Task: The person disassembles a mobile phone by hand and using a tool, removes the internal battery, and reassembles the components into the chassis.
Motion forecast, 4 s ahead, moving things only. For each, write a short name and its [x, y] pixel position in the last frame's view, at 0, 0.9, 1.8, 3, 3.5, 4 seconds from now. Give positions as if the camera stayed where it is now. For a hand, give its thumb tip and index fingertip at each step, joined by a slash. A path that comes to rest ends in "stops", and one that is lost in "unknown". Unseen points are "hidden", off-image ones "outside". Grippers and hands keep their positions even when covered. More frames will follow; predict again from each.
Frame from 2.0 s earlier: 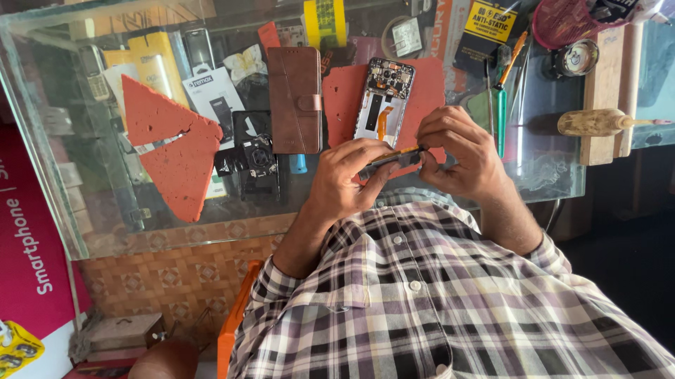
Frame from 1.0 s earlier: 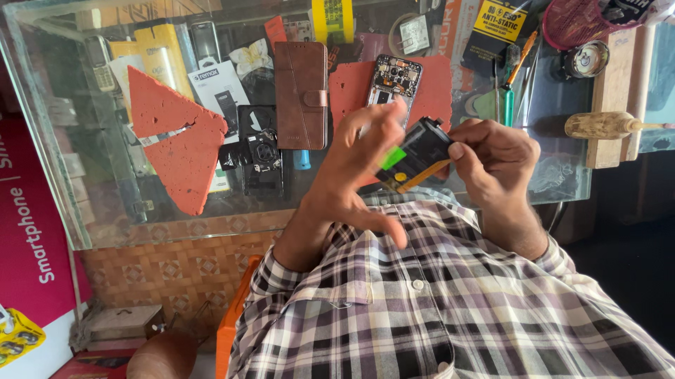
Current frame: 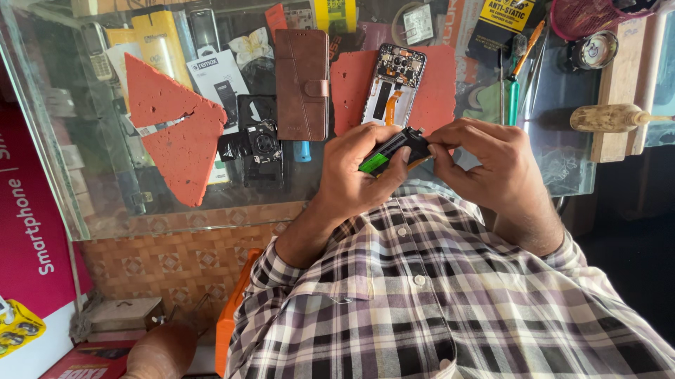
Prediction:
black phone battery with green and orange tabs: [398, 154] [402, 149] [410, 157] [410, 166] [398, 152] [396, 146]
left hand: [406, 150]/[400, 135] [410, 144]/[405, 132] [408, 150]/[404, 143] [410, 159]/[407, 151] [410, 151]/[409, 137] [400, 136]/[404, 126]
right hand: [432, 147]/[436, 141] [439, 139]/[434, 133] [460, 144]/[445, 149] [455, 149]/[453, 150] [421, 131]/[419, 142] [538, 73]/[549, 72]

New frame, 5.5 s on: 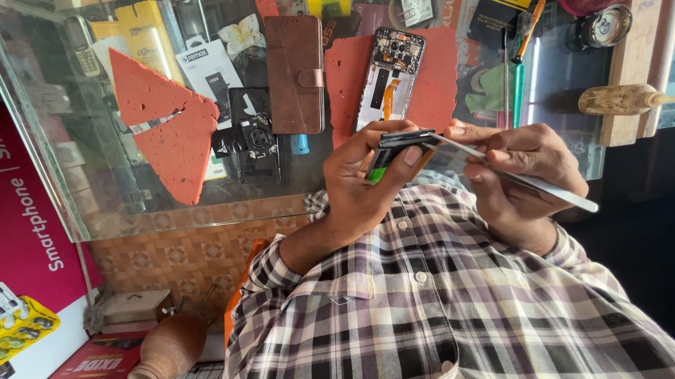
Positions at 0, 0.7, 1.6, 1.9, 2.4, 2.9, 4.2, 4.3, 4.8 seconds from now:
metal tweezers: [514, 173] [513, 164] [501, 167] [503, 166] [490, 172] [466, 177] [491, 186] [480, 181] [460, 190]
left hand: [413, 153]/[411, 142] [415, 156]/[415, 147] [410, 153]/[410, 144] [412, 154]/[412, 147] [409, 153]/[410, 138] [405, 149]/[411, 137] [419, 156]/[420, 137] [420, 158]/[422, 140] [421, 161]/[427, 142]
right hand: [476, 169]/[492, 152] [485, 154]/[497, 144] [467, 154]/[486, 148] [469, 151]/[486, 145] [455, 161]/[477, 159] [436, 165]/[460, 167] [465, 139]/[470, 140] [439, 144]/[447, 135] [430, 147]/[447, 140]

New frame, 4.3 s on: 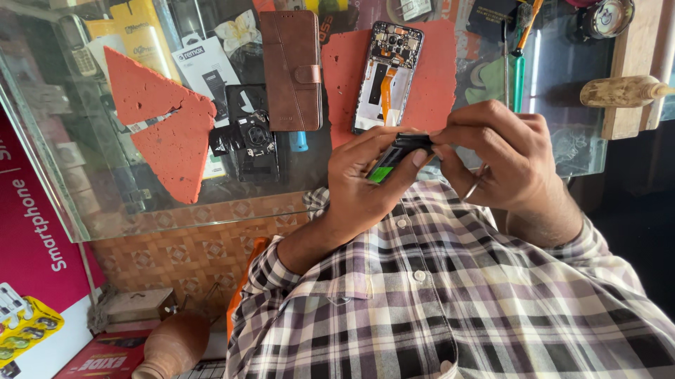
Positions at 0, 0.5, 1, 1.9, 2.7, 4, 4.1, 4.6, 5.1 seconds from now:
black phone battery with green and orange tabs: [403, 154] [405, 160] [412, 167] [411, 166] [404, 168] [414, 179] [414, 180] [417, 186] [412, 181]
metal tweezers: [480, 179] [459, 188] [476, 170] [452, 181] [489, 187] [478, 191] [483, 191] [488, 187] [499, 183]
left hand: [420, 156]/[421, 137] [421, 159]/[426, 139] [424, 171]/[429, 157] [421, 169]/[424, 155] [416, 173]/[421, 163] [421, 189]/[428, 170] [420, 189]/[429, 172] [418, 198]/[431, 182] [417, 189]/[428, 170]
right hand: [439, 141]/[446, 132] [430, 144]/[446, 137] [450, 149]/[459, 144] [433, 156]/[452, 143] [439, 163]/[448, 154] [448, 166]/[455, 160] [450, 166]/[455, 161] [450, 178]/[452, 173] [447, 175]/[445, 164]

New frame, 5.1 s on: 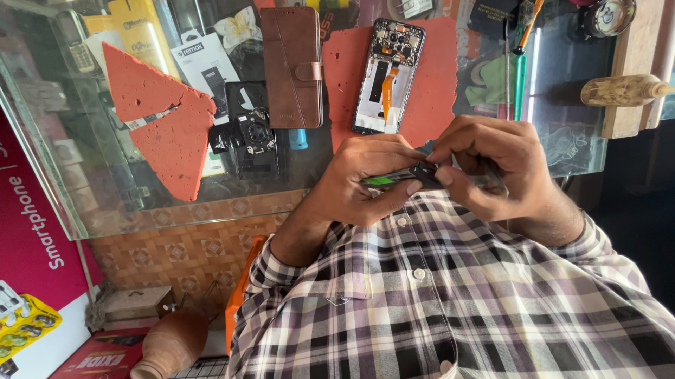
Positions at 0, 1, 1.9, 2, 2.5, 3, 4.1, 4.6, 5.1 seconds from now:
black phone battery with green and orange tabs: [411, 177] [421, 161] [414, 177] [412, 176] [415, 167] [427, 172] [435, 179] stops
metal tweezers: [499, 179] [487, 198] [498, 178] [499, 176] [506, 164] [495, 165] [505, 173] [506, 175] [512, 170]
left hand: [416, 186]/[427, 166] [422, 170]/[431, 152] [416, 184]/[427, 171] [414, 180]/[425, 169] [416, 176]/[428, 157] [410, 156]/[416, 145] [418, 165]/[416, 159] [414, 157]/[415, 159] [403, 176]/[420, 159]
right hand: [447, 171]/[444, 160] [450, 154]/[466, 147] [460, 170]/[454, 164] [466, 166]/[456, 166] [460, 162]/[461, 161] [457, 156]/[458, 159] [467, 162]/[465, 160] [467, 162]/[465, 162] [477, 160]/[474, 161]

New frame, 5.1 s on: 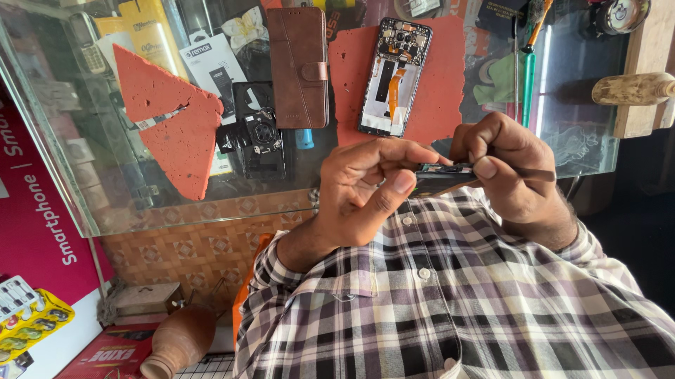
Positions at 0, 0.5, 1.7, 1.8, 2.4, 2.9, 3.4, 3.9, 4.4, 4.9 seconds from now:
black phone battery with green and orange tabs: [440, 179] [444, 180] [440, 179] [440, 179] [432, 169] [463, 114] [421, 158] [419, 159] [420, 153] [425, 162]
metal tweezers: [517, 172] [521, 168] [532, 166] [533, 165] [511, 169] [490, 213] [498, 147] [488, 131] [481, 143] [499, 137]
left hand: [406, 178]/[424, 160] [427, 179]/[430, 143] [416, 182]/[415, 157] [415, 182]/[414, 157] [416, 180]/[417, 156] [407, 175]/[412, 143] [421, 154]/[410, 106] [434, 159]/[427, 113] [414, 141]/[414, 135] [430, 153]/[436, 119]
right hand: [482, 161]/[479, 162] [487, 160]/[481, 163] [496, 160]/[474, 167] [493, 159]/[474, 167] [449, 179]/[465, 157] [453, 155]/[469, 177] [455, 153]/[457, 146] [450, 148]/[455, 152] [437, 145]/[445, 142] [454, 142]/[457, 136]

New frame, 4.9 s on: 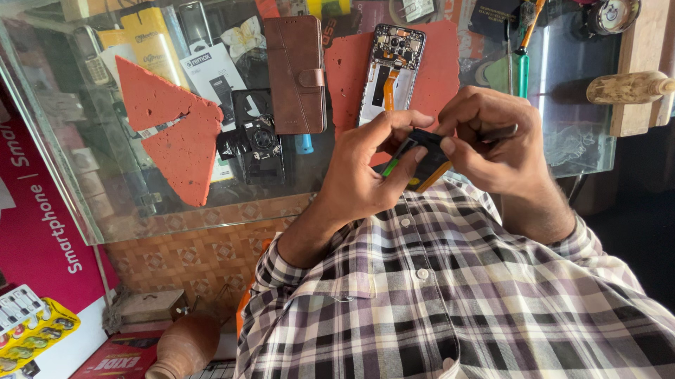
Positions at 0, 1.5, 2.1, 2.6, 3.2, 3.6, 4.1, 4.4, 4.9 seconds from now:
black phone battery with green and orange tabs: [419, 160] [409, 156] [405, 149] [404, 153] [404, 156] [398, 148] [397, 137] [382, 127] [391, 122]
metal tweezers: [490, 134] [472, 140] [470, 133] [454, 143] [461, 140] [450, 140] [435, 139] [534, 30] [554, 51]
left hand: [422, 151]/[427, 117] [411, 136]/[394, 113] [416, 144]/[422, 114] [414, 147]/[418, 121] [413, 149]/[409, 138] [407, 139]/[407, 129] [400, 122]/[402, 114] [373, 101]/[371, 98] [378, 99]/[377, 97]
right hand: [446, 139]/[450, 134] [436, 142]/[437, 149] [425, 137]/[430, 129] [428, 144]/[433, 135] [427, 150]/[426, 144] [420, 143]/[427, 132] [425, 140]/[427, 124] [539, 46]/[536, 39] [435, 107]/[436, 90]

